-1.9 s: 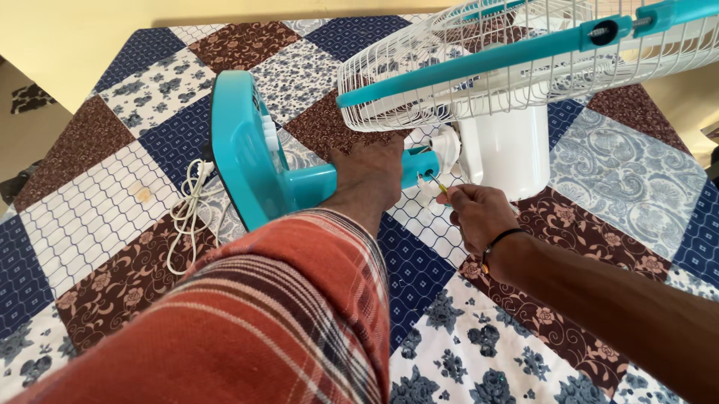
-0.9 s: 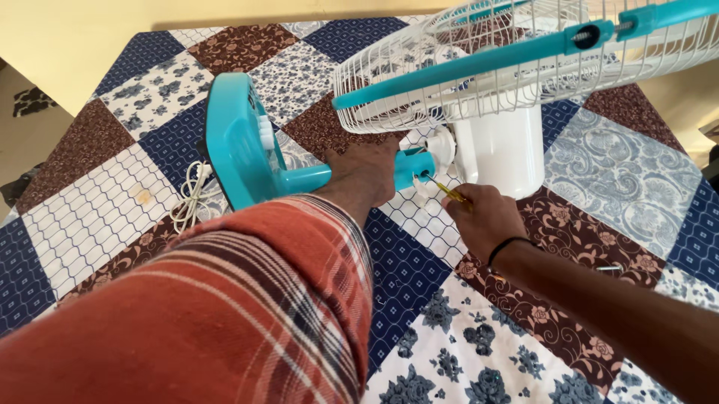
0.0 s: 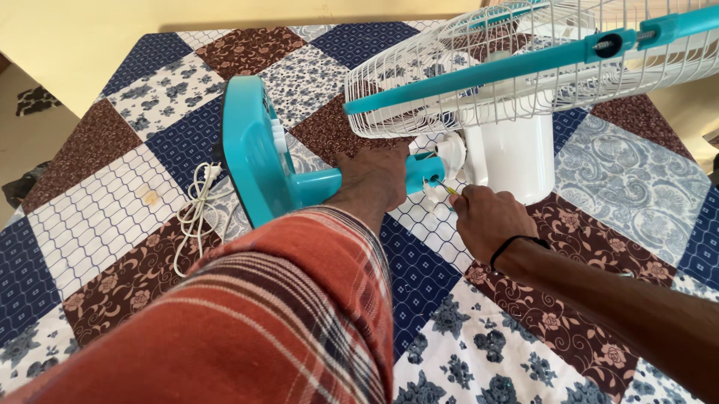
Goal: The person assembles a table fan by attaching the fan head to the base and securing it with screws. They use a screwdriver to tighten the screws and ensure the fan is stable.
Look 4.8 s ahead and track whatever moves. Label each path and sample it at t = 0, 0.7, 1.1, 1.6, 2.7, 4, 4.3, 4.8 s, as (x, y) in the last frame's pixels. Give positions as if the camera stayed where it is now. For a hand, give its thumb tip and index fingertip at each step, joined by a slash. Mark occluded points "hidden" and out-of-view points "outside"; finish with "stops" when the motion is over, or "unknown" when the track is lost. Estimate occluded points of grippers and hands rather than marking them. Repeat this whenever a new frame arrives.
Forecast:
yellow screwdriver: (453, 193) (447, 196) (448, 196) (464, 210) (565, 230) (516, 264) stops
left hand: (389, 191)/(402, 152) (390, 192)/(401, 157) (390, 193)/(401, 160) (392, 203)/(400, 152) (437, 185)/(438, 153) (410, 156)/(393, 123) (370, 120)/(352, 78) (365, 174)/(357, 156)
right hand: (455, 196)/(466, 217) (451, 194)/(445, 220) (456, 189)/(446, 214) (457, 195)/(449, 222) (563, 242)/(559, 223) (660, 176)/(646, 165) outside outside

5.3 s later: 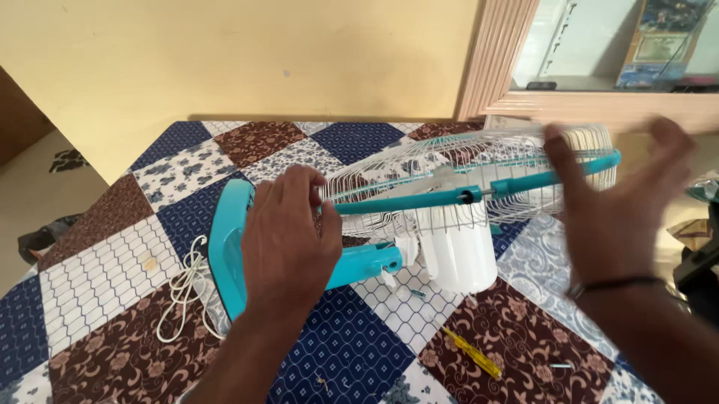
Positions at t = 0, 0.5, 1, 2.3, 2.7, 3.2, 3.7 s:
teal and white table fan: (404, 230) (404, 230) (393, 231) (407, 222) (412, 204) (416, 208) (423, 199)
left hand: (328, 209)/(318, 192) (314, 190)/(306, 171) (286, 245)/(289, 217) (370, 279)/(369, 245) (377, 265)/(372, 239) (381, 264)/(379, 233) (389, 255)/(387, 223)
right hand: (525, 145)/(654, 126) (460, 207)/(530, 172) (463, 208)/(518, 194) (488, 189)/(544, 175) (512, 161)/(551, 146) (524, 172)/(563, 160) (536, 153)/(573, 142)

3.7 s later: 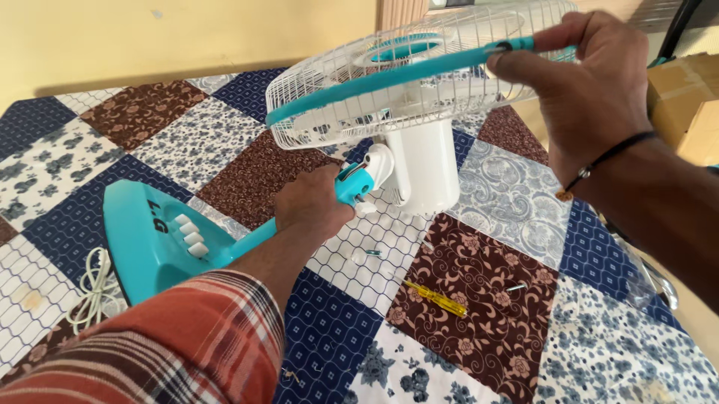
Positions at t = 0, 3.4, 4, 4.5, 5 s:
teal and white table fan: (373, 144) (121, 130) (132, 129) (141, 140) (138, 144)
left hand: (347, 213)/(338, 178) outside outside outside outside

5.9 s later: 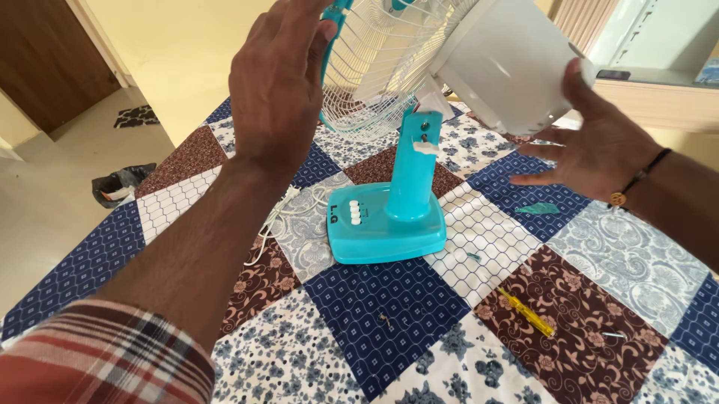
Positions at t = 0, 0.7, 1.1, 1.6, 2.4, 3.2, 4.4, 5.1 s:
teal and white table fan: (421, 99) (416, 91) (414, 91) (399, 95) (404, 102) (401, 90) (396, 100) (403, 92)
left hand: (322, 30)/outside (307, 64)/(307, 36) (286, 139)/(282, 110) (270, 161)/(258, 138) (269, 156)/(256, 128) (267, 157)/(251, 130) (277, 184)/(260, 158) (274, 157)/(263, 133)
right hand: (571, 67)/(567, 86) (532, 41)/(543, 34) (500, 40)/outside (470, 32)/outside (433, 157)/(447, 151) (438, 153)/(462, 144) (440, 135)/(451, 136) (442, 134)/(450, 133)

